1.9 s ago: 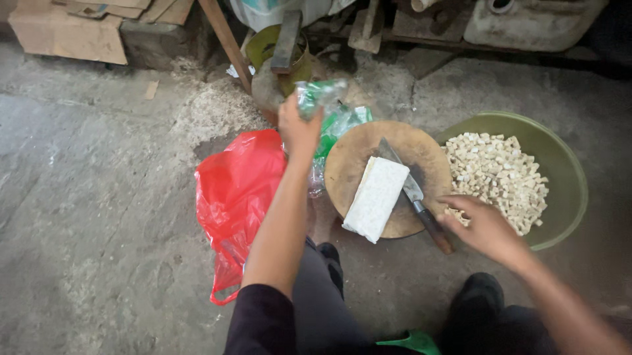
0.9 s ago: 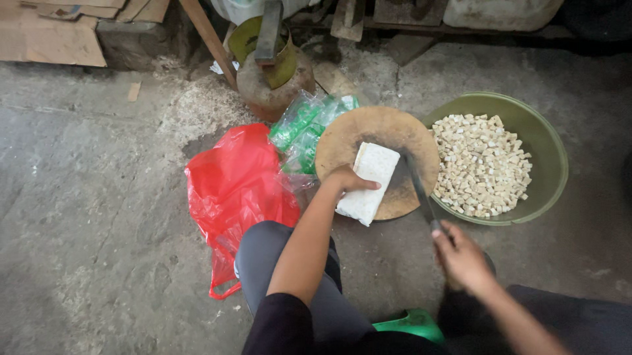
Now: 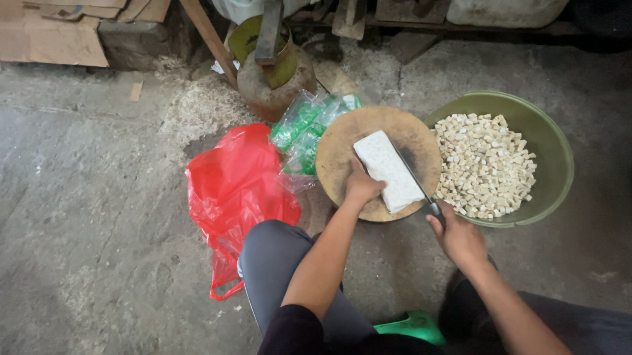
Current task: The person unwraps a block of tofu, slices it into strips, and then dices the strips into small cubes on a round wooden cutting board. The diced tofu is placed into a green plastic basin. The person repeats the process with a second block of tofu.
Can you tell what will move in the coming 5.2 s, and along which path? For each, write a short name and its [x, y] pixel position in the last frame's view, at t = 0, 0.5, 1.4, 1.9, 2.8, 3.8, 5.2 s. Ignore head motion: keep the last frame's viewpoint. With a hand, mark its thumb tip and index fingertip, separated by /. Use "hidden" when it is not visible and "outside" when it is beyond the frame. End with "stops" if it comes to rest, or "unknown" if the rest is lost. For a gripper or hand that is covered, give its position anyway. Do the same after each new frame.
white tofu block: [388, 172] [386, 173] [373, 176] [372, 180] stops
kitchen knife with wooden handle: [426, 196] [422, 198] [400, 190] [395, 183] [403, 186] [473, 268] [459, 285]
left hand: [389, 181]/[357, 160] [394, 207]/[369, 152] [390, 207]/[361, 147] [394, 211]/[373, 146] [391, 207]/[360, 150] [391, 209]/[362, 150] [385, 209]/[355, 150]
right hand: [429, 217]/[439, 201] [423, 215]/[434, 200] [405, 217]/[404, 194] [403, 209]/[400, 185] [405, 213]/[403, 188] [487, 304]/[479, 267] [479, 315]/[471, 279]

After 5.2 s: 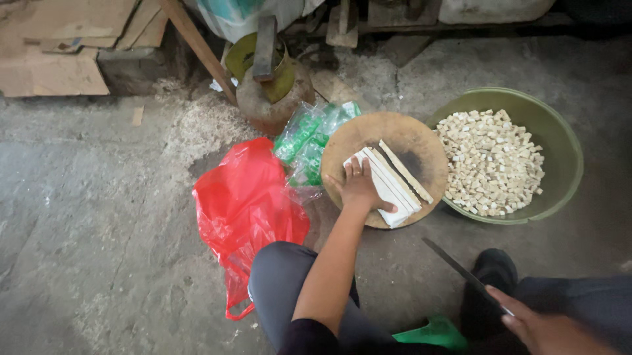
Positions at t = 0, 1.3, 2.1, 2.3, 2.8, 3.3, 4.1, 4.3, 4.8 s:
kitchen knife with wooden handle: [478, 286] [405, 205] [394, 207] [391, 200] [420, 232] [529, 252] [464, 203] [461, 202] [452, 203]
left hand: [395, 213]/[360, 157] [395, 215]/[363, 157] [391, 218]/[353, 164] [391, 217]/[353, 164] [393, 219]/[353, 163] [397, 191]/[344, 169] [366, 168]/[359, 169] [368, 170]/[362, 170] [369, 170]/[365, 170]
right hand: [501, 315]/[490, 278] [432, 246]/[422, 215] [402, 229]/[399, 203] [400, 224]/[395, 200] [446, 273]/[437, 239] [552, 307]/[551, 265] [483, 211]/[471, 202] [481, 208]/[468, 201] [470, 209]/[460, 203]

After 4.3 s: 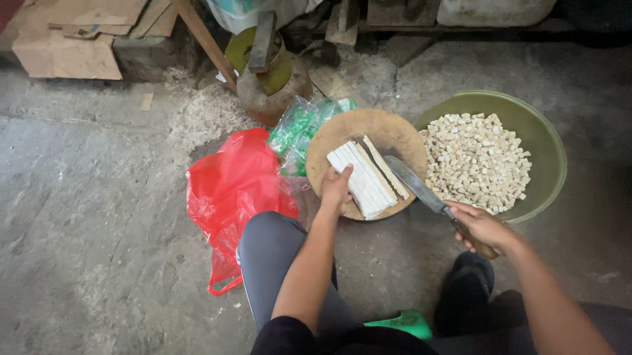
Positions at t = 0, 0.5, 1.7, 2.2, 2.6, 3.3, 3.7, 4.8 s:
white tofu block: [362, 178] [363, 177] [366, 178] [361, 174] [368, 166] [363, 171] [356, 170] [352, 174]
kitchen knife with wooden handle: [436, 203] [426, 204] [416, 201] [457, 212] [448, 190] [413, 183] [405, 174] [398, 171]
left hand: [351, 166]/[346, 167] [351, 167]/[348, 166] [378, 154]/[327, 161] [377, 167]/[332, 148] [379, 188]/[380, 128] [357, 201]/[344, 150] [380, 190]/[366, 143] [379, 185]/[377, 154]
right hand: [453, 210]/[444, 203] [442, 210]/[435, 205] [431, 227]/[431, 208] [469, 244]/[468, 219] [449, 213]/[459, 199] [416, 197]/[422, 191] [413, 199]/[413, 178] [408, 198]/[408, 179]

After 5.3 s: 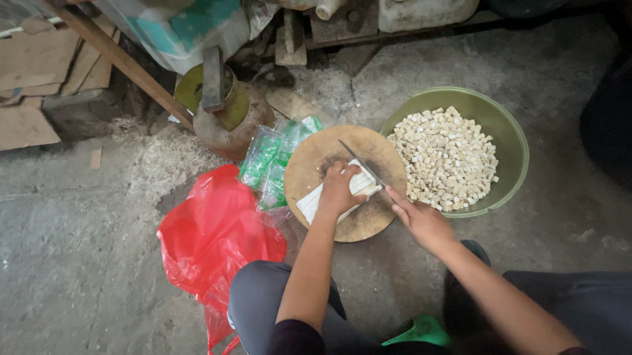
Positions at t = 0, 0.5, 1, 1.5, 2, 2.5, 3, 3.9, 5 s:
kitchen knife with wooden handle: [377, 180] [376, 185] [379, 191] [394, 169] [376, 194] [369, 189] [380, 190] [373, 192] [368, 192]
left hand: [365, 200]/[359, 171] [366, 200]/[360, 172] [365, 205]/[363, 175] [373, 210]/[363, 177] [362, 207]/[359, 180] [364, 207]/[361, 180] [365, 211]/[357, 181] [362, 212]/[357, 182] [359, 211]/[355, 182]
right hand: [392, 207]/[386, 185] [395, 219]/[388, 195] [391, 213]/[386, 191] [408, 185]/[403, 168] [386, 219]/[383, 195] [378, 212]/[376, 190] [388, 204]/[386, 185] [384, 208]/[382, 192] [380, 209]/[377, 193]

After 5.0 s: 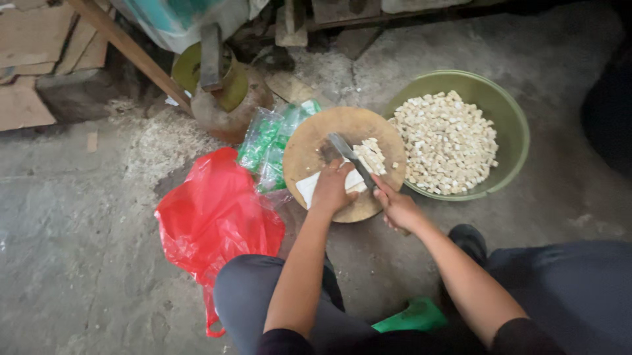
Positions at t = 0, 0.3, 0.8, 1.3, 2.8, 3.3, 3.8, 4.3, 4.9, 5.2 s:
white tofu block: [330, 183] [332, 186] [341, 176] [340, 179] [335, 184] [337, 187] [335, 186] [342, 183] stops
kitchen knife with wooden handle: [365, 177] [409, 157] [385, 173] [373, 173] [361, 169] [366, 178] [358, 175] [363, 176] stops
left hand: [356, 196]/[353, 167] [353, 209]/[342, 154] [363, 195]/[345, 138] [355, 189]/[351, 166] [356, 192]/[354, 167] [353, 192]/[350, 172] [351, 189]/[348, 171] [349, 188]/[346, 170] stops
right hand: [378, 194]/[375, 178] [418, 171]/[418, 154] [395, 192]/[392, 170] [386, 199]/[382, 176] [373, 194]/[370, 173] [381, 208]/[377, 185] [368, 199]/[366, 177] [377, 203]/[374, 180] [372, 204]/[369, 183] [369, 193]/[368, 171]

